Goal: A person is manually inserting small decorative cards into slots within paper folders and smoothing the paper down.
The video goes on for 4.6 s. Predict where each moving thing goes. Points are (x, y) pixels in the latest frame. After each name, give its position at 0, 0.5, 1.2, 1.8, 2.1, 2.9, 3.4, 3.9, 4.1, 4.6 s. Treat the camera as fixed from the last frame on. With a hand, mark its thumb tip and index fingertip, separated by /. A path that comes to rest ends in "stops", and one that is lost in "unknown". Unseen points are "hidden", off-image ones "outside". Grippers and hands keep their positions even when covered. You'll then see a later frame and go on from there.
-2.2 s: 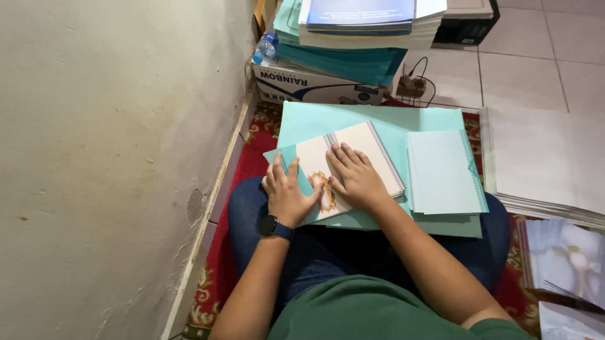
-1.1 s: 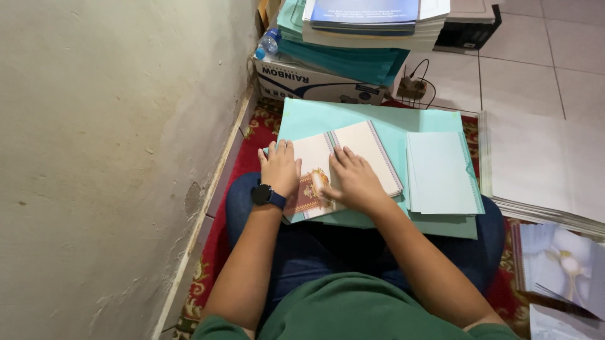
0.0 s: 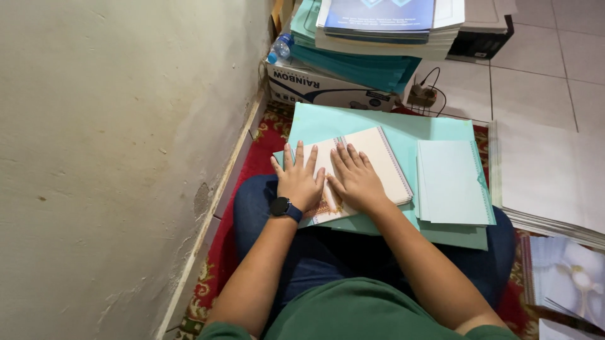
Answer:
left hand: (323, 170)/(315, 148) (324, 170)/(316, 148) (325, 170)/(316, 148) (324, 170)/(316, 149) (325, 169)/(315, 149) (337, 197)/(334, 179) (324, 169)/(313, 149) stops
right hand: (326, 178)/(331, 153) (330, 169)/(335, 144) (330, 163)/(335, 141) (331, 167)/(336, 143) (332, 169)/(337, 146) (330, 160)/(334, 138) (338, 182)/(338, 158) (332, 165)/(333, 144) (337, 184)/(340, 160) (331, 169)/(335, 146)

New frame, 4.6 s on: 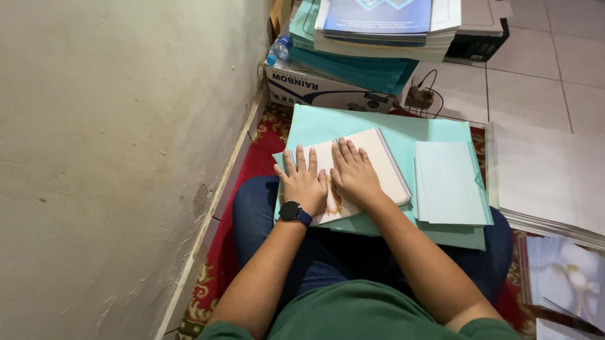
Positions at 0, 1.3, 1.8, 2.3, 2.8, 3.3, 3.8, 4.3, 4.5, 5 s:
cream and teal folded invitation card: (343, 177) (343, 175) (342, 176) (344, 174) (346, 178) (344, 178) (342, 179) (328, 207) hidden hidden
cream and teal folded invitation card: (454, 183) (454, 183) (454, 183) (454, 183) (451, 183) (449, 183) (435, 165) (344, 170) (352, 176) (352, 174)
left hand: (324, 172)/(313, 151) (333, 184)/(329, 164) (325, 176)/(318, 154) (340, 188)/(338, 166) (341, 191)/(336, 167) (340, 192)/(336, 166) (338, 192)/(333, 173) (318, 177)/(311, 183) (321, 184)/(311, 189) (320, 183)/(312, 187)
right hand: (330, 170)/(334, 147) (333, 180)/(333, 157) (326, 164)/(329, 143) (340, 187)/(344, 163) (443, 199)/(475, 189) (440, 201)/(489, 190) (444, 179)/(449, 164) (323, 226)/(319, 196) (348, 201)/(347, 183) (344, 204)/(348, 191)

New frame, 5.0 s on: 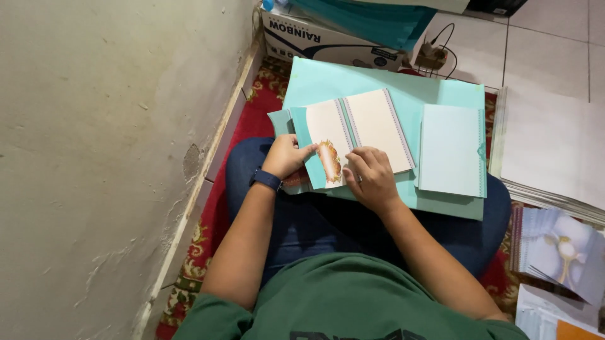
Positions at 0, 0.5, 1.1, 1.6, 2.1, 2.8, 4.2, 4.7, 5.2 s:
left hand: (317, 147)/(308, 151) (315, 142)/(308, 144) (314, 139)/(307, 140) (312, 158)/(296, 128) (296, 140)/(293, 118) (304, 127)/(298, 108) (317, 137)/(313, 113) stops
right hand: (342, 169)/(346, 156) (345, 169)/(345, 159) (328, 146)/(338, 119) (327, 146)/(340, 115) (332, 146)/(340, 118) (315, 198)/(325, 140) (327, 143)/(329, 117) (323, 138)/(329, 111) (326, 138)/(339, 110)

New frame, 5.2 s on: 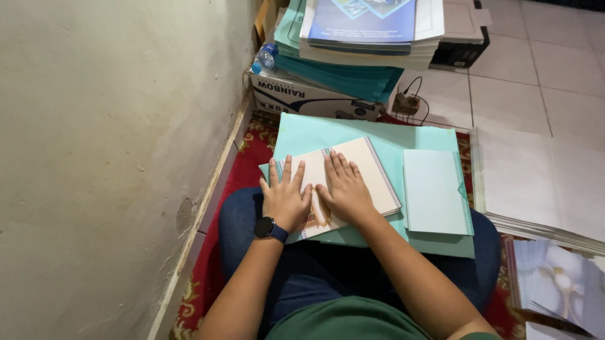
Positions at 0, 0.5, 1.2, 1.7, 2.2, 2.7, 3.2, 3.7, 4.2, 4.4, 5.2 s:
left hand: (310, 186)/(303, 163) (311, 187)/(304, 163) (312, 186)/(304, 163) (313, 186)/(303, 164) (313, 189)/(301, 166) (303, 187)/(290, 165) (306, 188)/(290, 164) (301, 189)/(278, 166) (298, 188)/(280, 167) (299, 187)/(282, 167) (329, 197)/(312, 172)
right hand: (316, 186)/(326, 159) (315, 185)/(325, 159) (315, 182)/(324, 156) (313, 177)/(321, 152) (321, 195)/(329, 168) (321, 195)/(329, 168) (317, 181)/(324, 157) (348, 186)/(363, 165) (342, 187)/(349, 165) (336, 194)/(328, 174) (423, 206)/(445, 192)

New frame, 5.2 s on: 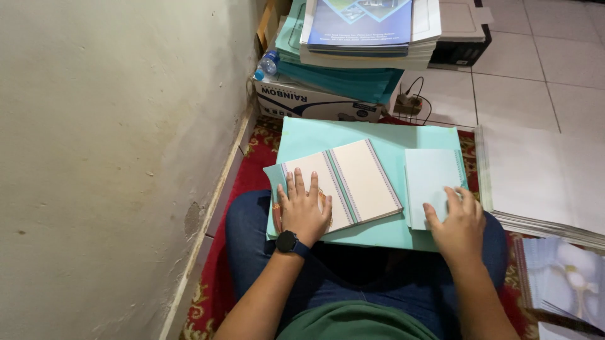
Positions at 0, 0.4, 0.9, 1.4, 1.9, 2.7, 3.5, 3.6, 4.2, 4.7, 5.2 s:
cream and teal folded invitation card: (334, 190) (333, 190) (335, 192) (333, 158) hidden hidden hidden hidden hidden hidden hidden
cream and teal folded invitation card: (438, 189) (438, 191) (424, 183) (348, 196) (341, 185) (341, 185) (341, 187) (340, 187) (342, 188) (336, 190) (336, 189)
left hand: (331, 198)/(314, 174) (343, 207)/(333, 180) (342, 209)/(336, 186) (299, 193)/(298, 198) (292, 193)/(292, 194) (291, 193)/(290, 195) (298, 193)/(287, 187) (310, 194)/(282, 178) (314, 207)/(290, 185) (281, 202)/(264, 183) (317, 196)/(302, 173)
right hand: (425, 205)/(447, 191) (421, 215)/(463, 194) (437, 198)/(461, 172) (328, 231)/(332, 214) (349, 211)/(349, 206) (348, 211)/(354, 200) (322, 202)/(324, 174) stops

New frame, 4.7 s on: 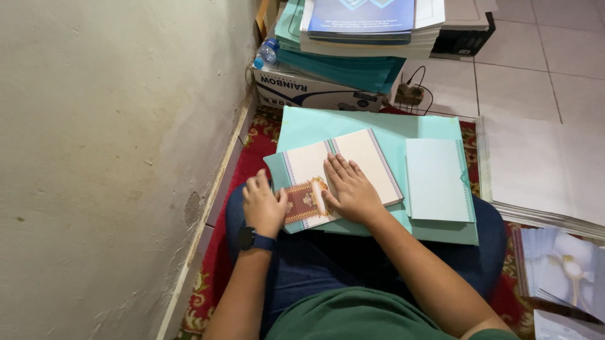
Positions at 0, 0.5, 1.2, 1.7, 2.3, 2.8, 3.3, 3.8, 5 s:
left hand: (280, 191)/(263, 173) (317, 185)/(302, 163) (319, 186)/(304, 164) (319, 186)/(304, 165) (320, 185)/(304, 164) (320, 184)/(303, 163) (320, 185)/(301, 164) (322, 190)/(304, 167) (322, 194)/(308, 171)
right hand: (322, 194)/(324, 164) (321, 192)/(323, 163) (325, 187)/(332, 160) (320, 170)/(326, 146) (323, 180)/(329, 154) (327, 187)/(331, 161) (329, 189)/(332, 163) (321, 179)/(327, 154) (323, 179)/(327, 153)

